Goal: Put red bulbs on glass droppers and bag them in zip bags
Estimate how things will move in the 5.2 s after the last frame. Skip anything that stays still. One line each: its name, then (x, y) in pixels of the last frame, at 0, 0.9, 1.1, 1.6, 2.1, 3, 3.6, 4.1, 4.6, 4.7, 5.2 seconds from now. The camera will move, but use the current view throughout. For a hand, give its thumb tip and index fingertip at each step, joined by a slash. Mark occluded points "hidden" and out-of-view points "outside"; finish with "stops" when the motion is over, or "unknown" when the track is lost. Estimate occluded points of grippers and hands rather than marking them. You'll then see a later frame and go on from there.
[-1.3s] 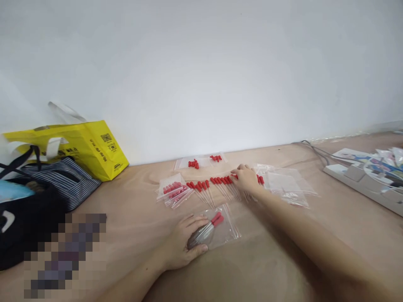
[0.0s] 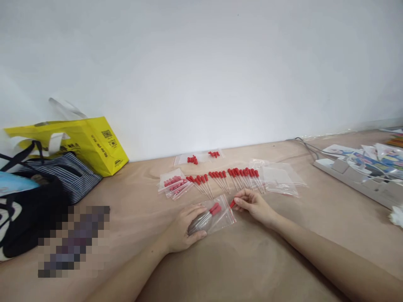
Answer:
glass dropper with red bulb: (227, 211) (210, 212) hidden hidden hidden hidden hidden hidden hidden hidden hidden
glass dropper with red bulb: hidden hidden (225, 180) (221, 177) (218, 174) (228, 205) (213, 213) hidden hidden hidden hidden
glass dropper with red bulb: hidden hidden hidden hidden hidden (220, 181) (220, 181) (220, 181) (219, 173) (218, 172) (245, 194)
right hand: (235, 199)/(236, 199) (223, 211)/(224, 212) (229, 195)/(227, 196) (208, 186)/(208, 184) (218, 182)/(218, 169) (231, 202)/(232, 196) (225, 215)/(225, 215) (226, 182)/(223, 181) unknown

